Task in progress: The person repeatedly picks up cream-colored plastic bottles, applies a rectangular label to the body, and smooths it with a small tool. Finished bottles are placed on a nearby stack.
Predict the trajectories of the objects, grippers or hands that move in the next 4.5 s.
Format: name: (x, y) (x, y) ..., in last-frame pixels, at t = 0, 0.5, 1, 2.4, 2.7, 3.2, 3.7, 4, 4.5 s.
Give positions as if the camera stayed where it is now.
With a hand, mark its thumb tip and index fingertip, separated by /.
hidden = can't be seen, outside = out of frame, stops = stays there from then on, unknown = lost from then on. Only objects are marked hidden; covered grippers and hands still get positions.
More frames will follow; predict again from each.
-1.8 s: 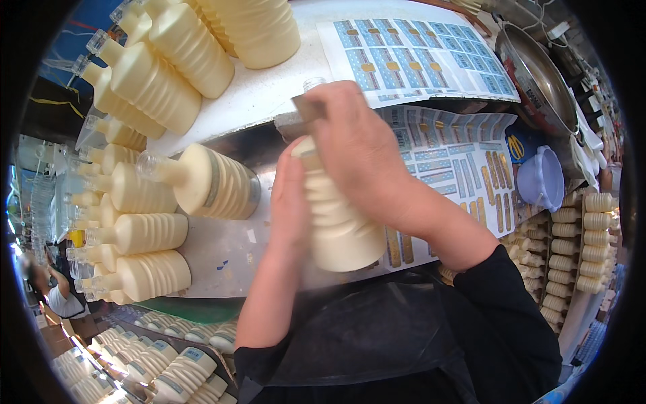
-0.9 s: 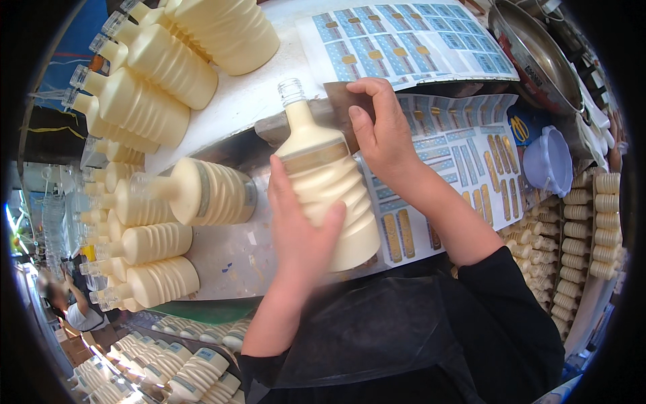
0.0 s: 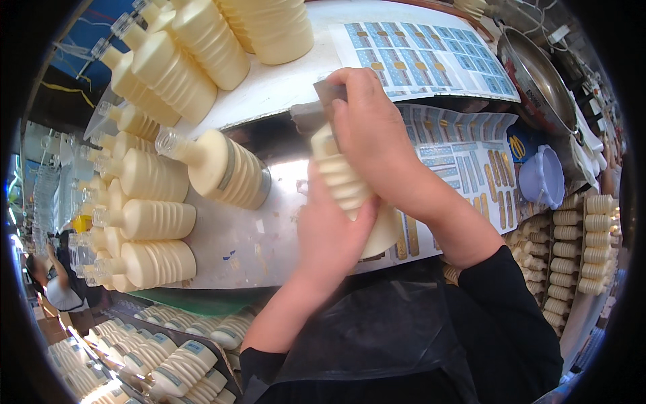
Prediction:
cream ribbed plastic bottle: (348, 184) (350, 187) (349, 177) (347, 167) (341, 170) (344, 177) (346, 177) (346, 178) (347, 173)
flat brown scraper card: (328, 98) (331, 104) (368, 103) (390, 129) (438, 154) (461, 147) (444, 190) (431, 217) (405, 262)
wide blue label with gold emblem: (438, 70) (438, 70) (438, 70) (438, 70) (438, 70) (446, 92) (354, 242) (360, 235) (360, 232)
left hand: (375, 197)/(320, 157) (373, 202)/(320, 146) (358, 206)/(303, 144) (351, 189)/(310, 149) (341, 206)/(301, 166) (346, 239)/(306, 195) (337, 238)/(307, 193) (343, 223)/(314, 191) (341, 227)/(313, 192)
right hand: (337, 105)/(340, 81) (343, 106)/(338, 86) (379, 106)/(381, 85) (401, 121)/(398, 106) (443, 115)/(438, 112) (454, 109)/(453, 103) (394, 243)/(378, 239) (402, 238)/(392, 229) (375, 225)/(375, 198)

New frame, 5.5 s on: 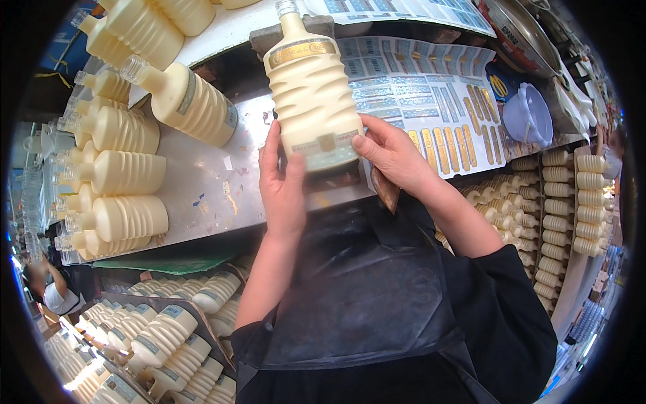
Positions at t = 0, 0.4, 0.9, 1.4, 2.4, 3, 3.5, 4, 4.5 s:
flat brown scraper card: (386, 190) (385, 188) (345, 144) (351, 143) hidden (365, 154) (362, 160) (346, 164) (373, 152)
wide blue label with gold emblem: (327, 151) (328, 151) (319, 155) (319, 155) (352, 141) (335, 150) (325, 152) (318, 155) (326, 150)
left hand: (298, 153)/(277, 124) (299, 152)/(277, 123) (300, 151)/(279, 122) (295, 147)/(278, 124) (324, 159)/(295, 126) (328, 167)/(291, 129) (293, 142)/(275, 129) (292, 143)/(271, 127) (280, 145)/(270, 123)
right hand: (351, 138)/(345, 122) (350, 138)/(344, 121) (360, 135)/(355, 112) (359, 147)/(357, 124) (349, 191)/(339, 178) (367, 146)/(370, 124) (366, 144)/(370, 128) (355, 153)/(359, 134) (381, 137)/(380, 121)

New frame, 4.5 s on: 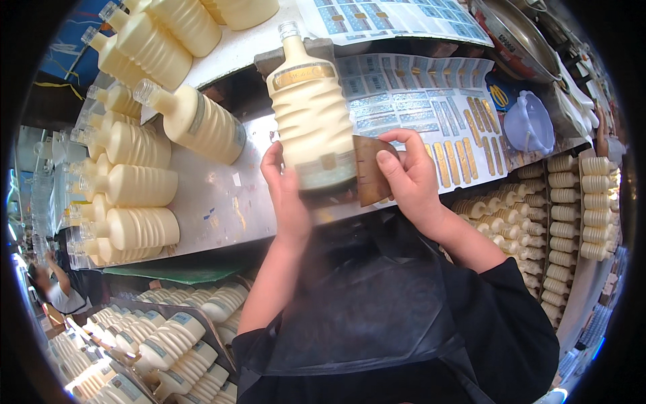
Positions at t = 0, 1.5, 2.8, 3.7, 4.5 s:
flat brown scraper card: (372, 170) (366, 169) hidden hidden (447, 176)
narrow blue patterned label strip: hidden hidden (382, 145) (402, 136) (408, 134)
left hand: (285, 164)/(276, 143) (327, 174)/(292, 137) (330, 184)/(298, 139) (411, 168)/(407, 153) (418, 138)/(408, 133)
right hand: (379, 155)/(379, 140) (366, 170)/(358, 158) (404, 205)/(401, 183) (433, 150)/(429, 136) (432, 136)/(431, 137)

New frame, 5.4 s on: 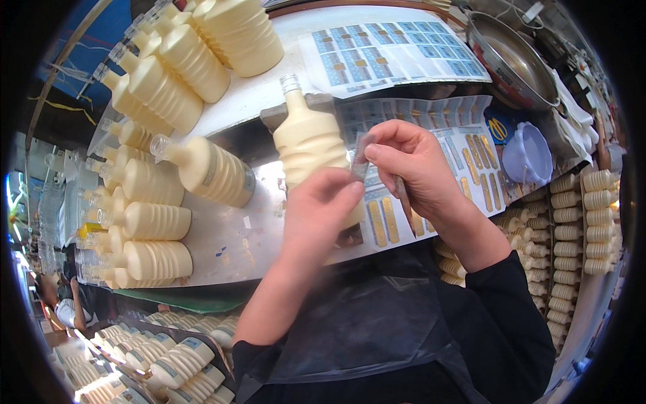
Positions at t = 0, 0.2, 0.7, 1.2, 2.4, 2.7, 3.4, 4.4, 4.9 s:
cream ribbed plastic bottle: (314, 157) (314, 157) (316, 170) (317, 169) (323, 173) (322, 170) (317, 174) (316, 175) (324, 174)
flat brown scraper card: (404, 202) (384, 198) (347, 180) (357, 174) (355, 173) (362, 164) (359, 179) (366, 183) (369, 173)
narrow blue patterned label strip: (359, 157) (332, 157) (311, 143) (310, 146) (322, 148) (323, 146) (313, 152) (303, 155) (323, 147)
left hand: (358, 187)/(354, 181) (311, 162)/(309, 164) (281, 143)/(279, 145) (261, 140)/(287, 131) (284, 137)/(294, 132) (278, 135)/(294, 131) (280, 136)/(291, 133) (306, 166)/(294, 144) (321, 160)/(292, 137)
right hand: (366, 151)/(361, 138) (346, 149)/(338, 122) (328, 132)/(322, 104) (322, 126)/(337, 107) (320, 132)/(333, 125) (329, 119)/(332, 121) (324, 127)/(322, 128) (342, 132)/(327, 126) (346, 131)/(332, 131)

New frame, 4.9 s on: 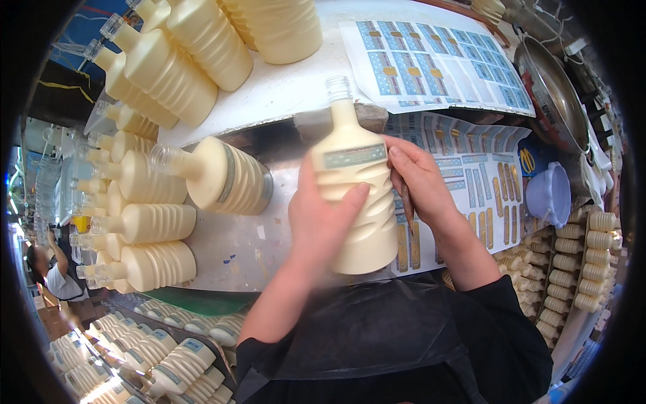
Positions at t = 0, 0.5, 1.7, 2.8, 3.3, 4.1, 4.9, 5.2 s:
flat brown scraper card: (406, 200) (397, 210) (397, 213) (394, 214) (397, 213) (389, 164) (396, 206) (399, 205)
narrow blue patterned label strip: (354, 157) (341, 159) (348, 158) (350, 159) (351, 159) (336, 163) (338, 158) (341, 158)
left hand: (360, 183)/(326, 147) (310, 154)/(312, 143) (332, 151)/(317, 138) (342, 151)/(318, 135) (342, 153)/(317, 134) (313, 150)/(315, 137) (298, 151)/(316, 140) (304, 150)/(319, 142)
right hand: (389, 149)/(370, 143) (366, 149)/(367, 140) (371, 143)/(365, 139) (362, 151)/(367, 140) (364, 152)/(367, 141) (401, 150)/(398, 126) (367, 149)/(371, 142) (367, 148)/(372, 140)

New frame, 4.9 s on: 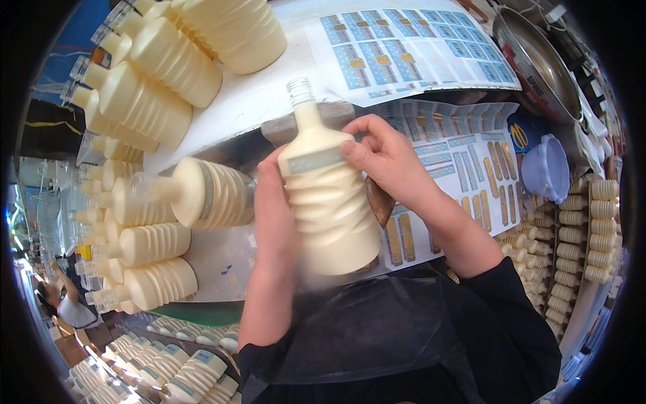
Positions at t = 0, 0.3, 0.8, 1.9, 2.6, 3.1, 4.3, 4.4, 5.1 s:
flat brown scraper card: (381, 202) (383, 200) (386, 134) (341, 121) (360, 111) (357, 114) (344, 112) (346, 112) (483, 124)
narrow blue patterned label strip: (315, 161) (319, 160) (332, 156) (324, 159) (326, 157) (326, 158) (323, 156) (323, 156) (311, 156)
left hand: (273, 159)/(292, 144) (279, 157)/(296, 147) (265, 159)/(295, 148) (301, 161)/(295, 149) (285, 157)/(301, 147) (343, 215)/(288, 159) (349, 210)/(290, 153) (347, 210)/(288, 153) (328, 229)/(288, 187)
right hand: (342, 148)/(348, 139) (343, 146)/(349, 138) (388, 127)/(382, 118) (344, 115)/(341, 86) (366, 112)/(368, 82) (364, 115)/(366, 88) (347, 117)/(345, 89) (355, 117)/(353, 88) (487, 92)/(485, 76)

